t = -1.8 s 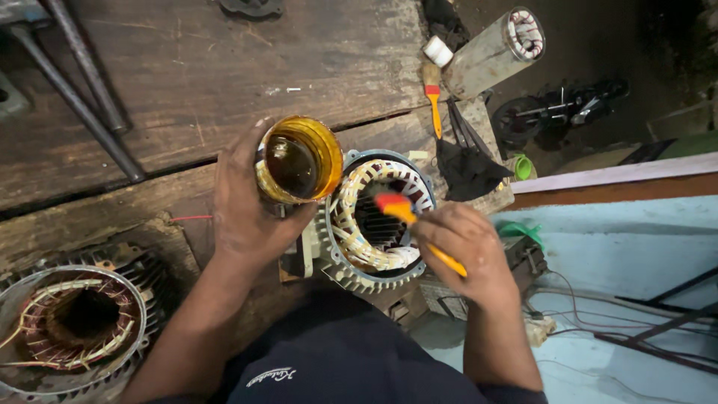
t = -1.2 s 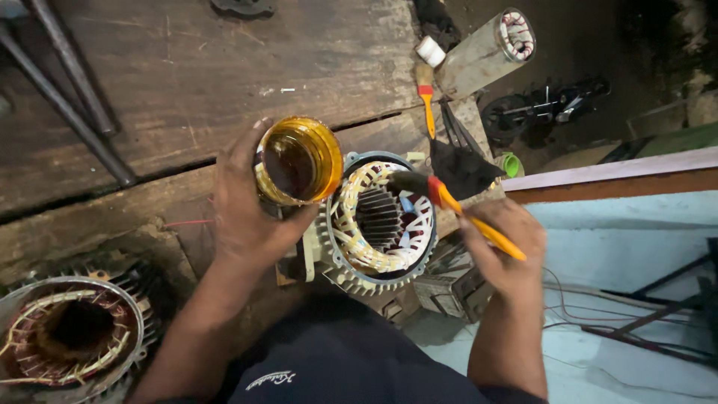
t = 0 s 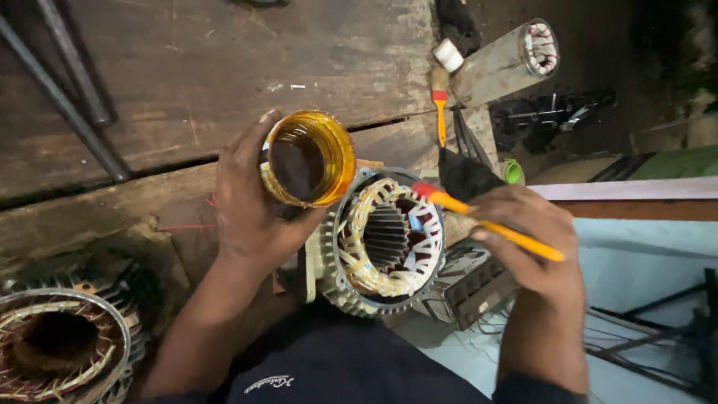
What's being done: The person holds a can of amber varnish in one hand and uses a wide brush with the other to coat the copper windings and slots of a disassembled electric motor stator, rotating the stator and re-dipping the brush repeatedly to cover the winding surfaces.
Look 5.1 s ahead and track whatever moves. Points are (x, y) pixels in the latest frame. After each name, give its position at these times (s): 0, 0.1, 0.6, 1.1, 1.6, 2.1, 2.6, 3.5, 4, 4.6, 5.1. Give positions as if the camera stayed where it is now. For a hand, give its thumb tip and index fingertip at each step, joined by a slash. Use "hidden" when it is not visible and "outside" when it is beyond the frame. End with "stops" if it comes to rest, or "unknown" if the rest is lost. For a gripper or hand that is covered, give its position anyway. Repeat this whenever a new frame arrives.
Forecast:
open can of amber varnish: (307, 159) (319, 140) (373, 98) (353, 115) (315, 129) (302, 127) (297, 132) (316, 134) (420, 185) (511, 286) (533, 280)
wide paintbrush with orange handle and red band: (460, 208) (457, 196) (476, 121) (442, 127) (407, 161) (385, 141) (375, 150) (446, 146) (538, 187) (531, 151) (570, 238)
left hand: (335, 192)/(268, 120) (343, 174)/(283, 99) (380, 130)/(347, 53) (366, 140)/(323, 76) (333, 151)/(280, 94) (328, 150)/(264, 97) (325, 159)/(259, 104) (339, 162)/(279, 103) (437, 207)/(395, 152) (502, 294)/(520, 279) (517, 287)/(549, 274)
right hand: (485, 233)/(490, 216) (489, 227)/(483, 206) (492, 136)/(483, 123) (454, 145)/(437, 135) (426, 173)/(410, 165) (413, 141)/(392, 143) (387, 164)/(372, 163) (459, 144)/(449, 145) (576, 181)/(564, 172) (555, 139)/(543, 129) (576, 253)/(580, 243)

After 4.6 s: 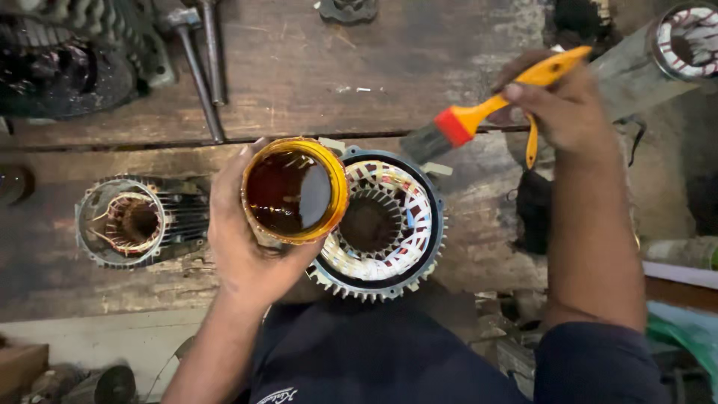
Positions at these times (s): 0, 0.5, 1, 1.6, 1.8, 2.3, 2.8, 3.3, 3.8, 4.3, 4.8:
open can of amber varnish: (294, 192) (302, 184) (300, 193) (290, 224) (288, 235) (290, 290) (259, 313) (262, 314) (255, 311) (254, 312) (235, 346)
wide paintbrush with orange handle and red band: (485, 110) (481, 210) (454, 200) (494, 221) (560, 229) (337, 280) (369, 261) (439, 245) (440, 254) (423, 270) (383, 304)
left hand: (325, 223)/(243, 153) (329, 212)/(247, 141) (328, 219)/(245, 151) (313, 252)/(240, 189) (310, 265)/(237, 204) (307, 308)/(233, 266) (277, 333)/(195, 297) (277, 341)/(204, 299) (281, 327)/(198, 297) (274, 334)/(199, 301) (259, 359)/(173, 341)
right hand: (512, 93)/(505, 84) (498, 238)/(485, 216) (493, 240)/(465, 214) (525, 245)/(522, 220) (619, 257)/(631, 235) (351, 282)/(348, 257) (408, 250)/(419, 229) (496, 242)/(492, 220) (480, 245)/(475, 225) (455, 268)/(450, 245) (406, 313)/(397, 286)

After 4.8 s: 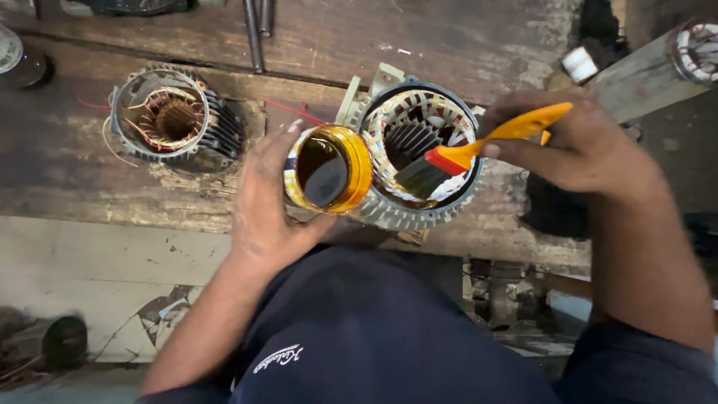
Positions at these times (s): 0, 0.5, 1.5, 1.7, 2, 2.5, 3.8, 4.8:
open can of amber varnish: (328, 169) (312, 179) (299, 180) (294, 179) (291, 181) (298, 167) (403, 0) outside
wide paintbrush with orange handle and red band: (469, 151) (421, 209) (397, 243) (385, 244) (377, 238) (438, 236) (480, 144) (459, 237)
left hand: (333, 204)/(290, 132) (316, 217)/(273, 141) (307, 219)/(257, 137) (303, 221)/(248, 137) (300, 223)/(247, 135) (307, 208)/(255, 122) (400, 49)/outside (395, 36)/outside
right hand: (493, 155)/(486, 134) (441, 233)/(437, 206) (407, 270)/(404, 258) (402, 278)/(399, 261) (397, 278)/(387, 254) (460, 271)/(455, 252) (498, 150)/(505, 141) (473, 240)/(487, 256)

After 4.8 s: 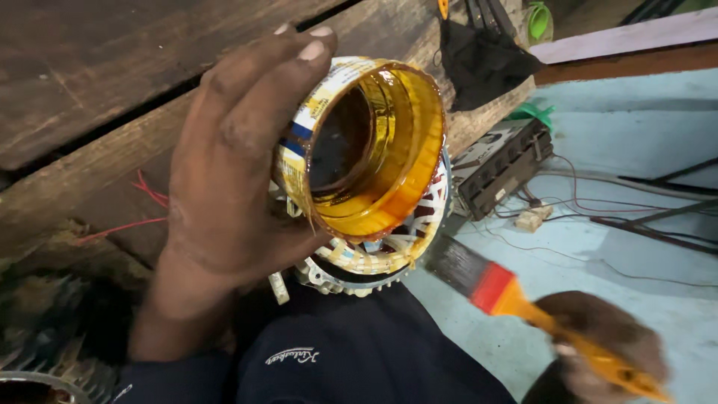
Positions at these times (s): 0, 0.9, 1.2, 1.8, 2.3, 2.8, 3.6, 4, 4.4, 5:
open can of amber varnish: (361, 148) (327, 155) (329, 148) (328, 150) (338, 162) (410, 195) (508, 244) (499, 233) (492, 216) (453, 220)
wide paintbrush with orange handle and red band: (525, 309) (442, 221) (449, 204) (456, 196) (469, 210) outside (590, 218) (596, 187) (601, 195) (520, 249)
left hand: (368, 180)/(304, 73) (342, 178)/(255, 73) (352, 176)/(260, 68) (346, 180)/(259, 72) (352, 196)/(276, 73) (376, 232)/(393, 126) (444, 268)/(561, 203) (439, 261)/(541, 194) (435, 247)/(526, 169) (386, 248)/(467, 170)
right hand: (558, 330)/(567, 325) (444, 218)/(463, 202) (450, 208)/(470, 196) (451, 209)/(467, 196) (465, 224)/(481, 211) outside (615, 226)/(641, 192) (680, 186)/(681, 162) (687, 209)/(662, 187) (573, 267)/(568, 246)

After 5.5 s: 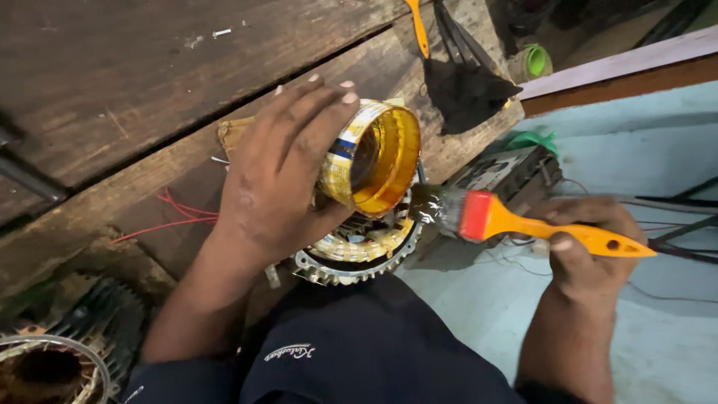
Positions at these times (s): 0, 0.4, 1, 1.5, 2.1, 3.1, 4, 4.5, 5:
open can of amber varnish: (368, 157) (323, 155) (278, 150) (289, 152) (289, 156) (353, 177) (481, 201) (463, 186) (462, 186)
wide paintbrush with orange handle and red band: (510, 221) (423, 226) (383, 210) (381, 204) (385, 208) (584, 166) (527, 148) (529, 115) (533, 116)
left hand: (350, 190)/(351, 101) (326, 185)/(283, 97) (292, 194)/(227, 94) (299, 195)/(237, 94) (300, 198)/(237, 101) (342, 215)/(322, 132) (453, 236)/(491, 186) (441, 226)/(469, 163) (439, 226)/(466, 165)
right hand: (550, 239)/(556, 220) (431, 254)/(441, 208) (381, 235)/(397, 210) (372, 215)/(385, 180) (384, 227)/(399, 201) (708, 185)/(664, 153) (568, 127)/(561, 113) (576, 94)/(569, 86) (590, 96)/(568, 93)

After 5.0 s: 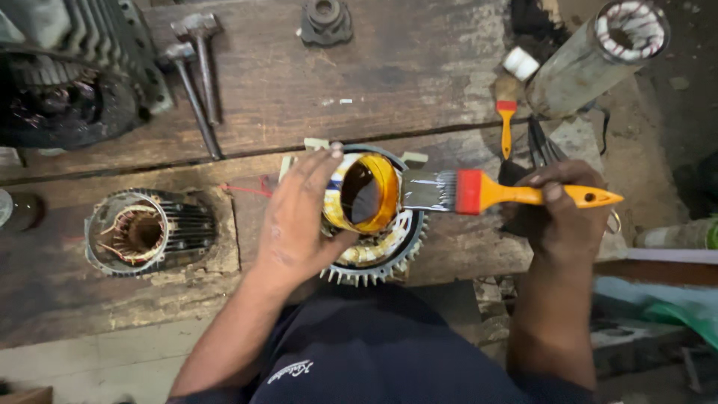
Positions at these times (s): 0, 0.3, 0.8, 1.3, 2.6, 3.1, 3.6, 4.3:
open can of amber varnish: (360, 192) (348, 197) (354, 211) (348, 233) (311, 279) (308, 282) (313, 284) (320, 287)
wide paintbrush with orange handle and red band: (499, 194) (497, 231) (473, 255) (485, 257) (416, 341) (429, 319) (449, 296) (426, 299)
left hand: (352, 233)/(337, 156) (343, 233)/(321, 160) (347, 245)/(332, 175) (345, 262)/(325, 200) (314, 307)/(286, 256) (308, 311)/(281, 258) (313, 315)/(287, 261) (320, 313)/(297, 262)
right hand: (554, 188)/(544, 185) (545, 226)/(539, 219) (510, 256)/(511, 251) (516, 263)/(517, 256) (407, 376)/(447, 343) (425, 360)/(460, 327) (439, 314)/(475, 296) (421, 312)/(448, 293)

